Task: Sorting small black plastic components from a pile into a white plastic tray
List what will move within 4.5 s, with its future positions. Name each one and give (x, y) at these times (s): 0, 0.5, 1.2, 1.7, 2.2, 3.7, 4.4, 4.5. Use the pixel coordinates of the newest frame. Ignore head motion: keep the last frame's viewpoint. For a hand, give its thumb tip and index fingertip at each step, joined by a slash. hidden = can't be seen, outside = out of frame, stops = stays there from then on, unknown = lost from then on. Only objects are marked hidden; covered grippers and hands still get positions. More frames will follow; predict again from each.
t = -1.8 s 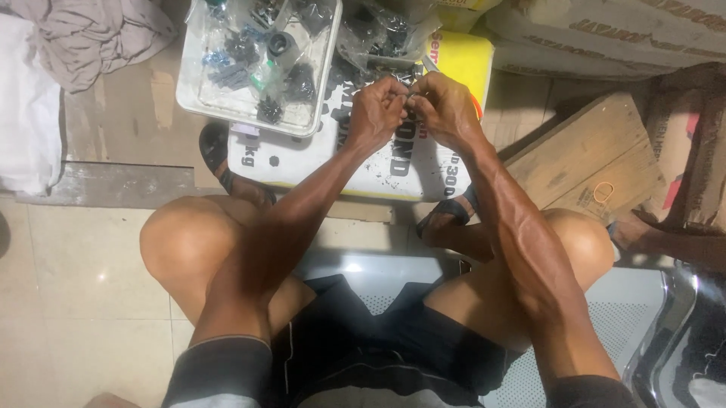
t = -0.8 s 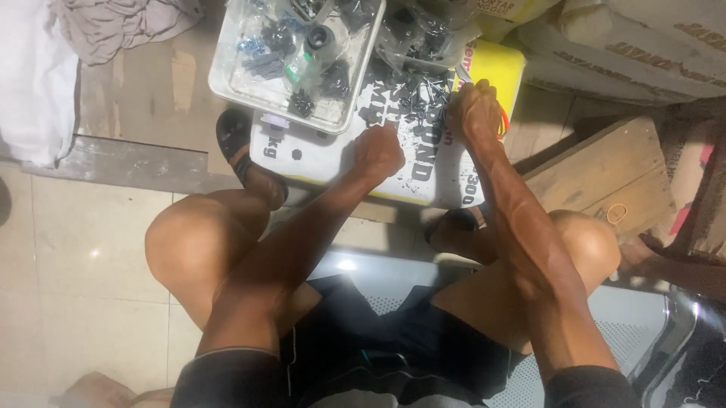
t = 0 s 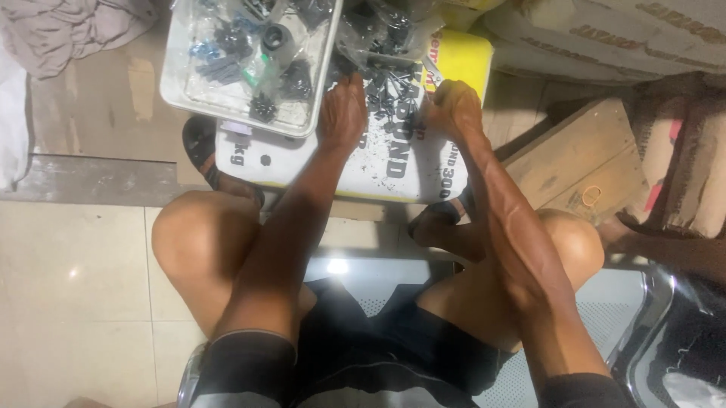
small black plastic component: hidden (415, 100) (403, 101) (403, 87) hidden hidden hidden hidden
small black plastic component: hidden hidden hidden hidden hidden (412, 97) (391, 107) (393, 107)
left hand: (353, 83)/(354, 81) (368, 93)/(376, 96) (399, 107)/(408, 110) (396, 87)/(403, 86) (347, 104)/(355, 113) (379, 92)/(380, 88) (381, 95)/(380, 92) (384, 96)/(385, 96)
right hand: (431, 99)/(435, 111) (423, 105)/(419, 108) (408, 110)/(408, 116) (411, 91)/(413, 98) (440, 111)/(429, 111) (418, 106)/(418, 95) (404, 116)/(398, 113) (406, 113)/(400, 113)

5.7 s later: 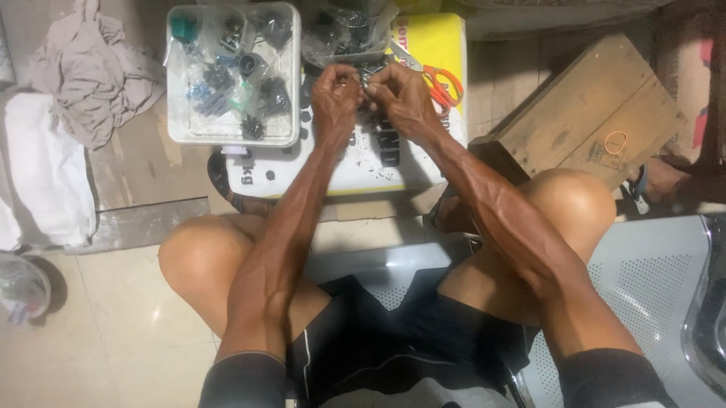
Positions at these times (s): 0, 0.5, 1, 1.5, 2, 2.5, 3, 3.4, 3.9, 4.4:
small black plastic component: (364, 83) (360, 68) (366, 57) hidden hidden hidden hidden hidden hidden hidden
left hand: (356, 76)/(358, 75) (351, 59)/(355, 61) (358, 59)/(365, 62) (365, 96)/(378, 101) (363, 104)/(361, 108) (365, 102)/(368, 106) (368, 92)/(373, 100) (373, 94)/(376, 113) (375, 84)/(366, 73) (342, 104)/(345, 100)
right hand: (371, 84)/(370, 89) (367, 71)/(368, 74) (368, 65)/(372, 55) (393, 72)/(397, 82) (400, 85)/(399, 86) (413, 122)/(410, 111) (392, 88)/(382, 76) (382, 88)/(374, 87) (375, 85)/(376, 88) (421, 106)/(420, 102)

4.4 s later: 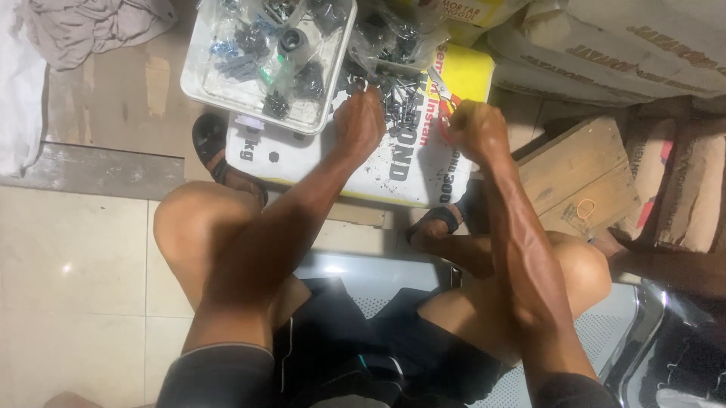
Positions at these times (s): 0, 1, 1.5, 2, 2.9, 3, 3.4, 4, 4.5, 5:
small black plastic component: hidden hidden (431, 107) (417, 101) hidden hidden hidden hidden hidden hidden
small black plastic component: hidden hidden hidden hidden hidden hidden hidden (420, 106) (426, 97) (426, 82)
left hand: (373, 110)/(374, 107) (377, 110)/(377, 114) (414, 111)/(412, 122) (406, 110)/(410, 116) (377, 94)/(375, 95) (376, 98)/(379, 96) (379, 100)/(385, 103) (406, 109)/(420, 80) (406, 100)/(410, 103) (426, 81)/(412, 76)
right hand: (446, 134)/(446, 131) (413, 134)/(413, 126) (445, 111)/(440, 110) (423, 109)/(419, 113) (442, 113)/(448, 114) (449, 116)/(441, 118) (444, 117)/(440, 123) (428, 118)/(422, 117) (433, 100)/(437, 97) (428, 91)/(427, 88)

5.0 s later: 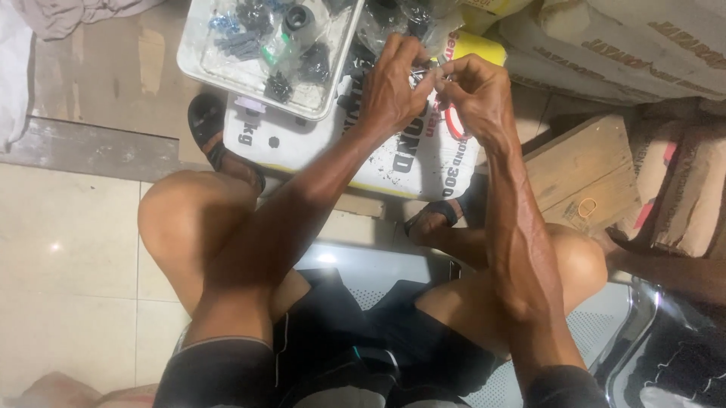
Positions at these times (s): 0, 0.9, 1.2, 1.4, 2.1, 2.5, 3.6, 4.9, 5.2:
small black plastic component: hidden hidden hidden hidden hidden (440, 87) (424, 117) (430, 80) (449, 62)
left hand: (437, 67)/(423, 62) (389, 77)/(387, 68) (390, 77)/(389, 74) (386, 77)/(388, 70) (391, 82)/(395, 84) (419, 94)/(423, 99) (420, 108)/(409, 121) (412, 81)/(417, 94) (442, 58)/(431, 59)
right hand: (440, 78)/(439, 75) (451, 90)/(445, 95) (439, 96)/(436, 69) (452, 86)/(446, 90) (431, 89)/(429, 96) (444, 77)/(452, 78) (442, 129)/(420, 127) (438, 78)/(437, 82) (454, 76)/(452, 74)

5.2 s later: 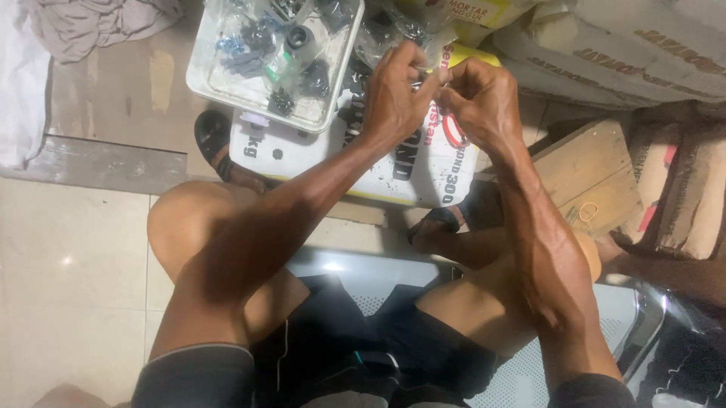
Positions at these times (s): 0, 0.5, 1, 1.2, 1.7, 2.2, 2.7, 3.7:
small black plastic component: (441, 77) (433, 107) hidden hidden hidden hidden hidden hidden
left hand: (435, 73)/(424, 75) (427, 93)/(426, 104) (396, 69)/(405, 67) (402, 72)/(407, 65) (410, 75)/(412, 64) (411, 78)/(414, 78) (414, 81)/(415, 80) (399, 109)/(405, 109)
right hand: (446, 90)/(444, 88) (434, 116)/(437, 115) (445, 108)/(436, 125) (437, 111)/(431, 126) (433, 111)/(431, 120) (425, 109)/(425, 118) (427, 107)/(428, 112) (425, 101)/(426, 103)

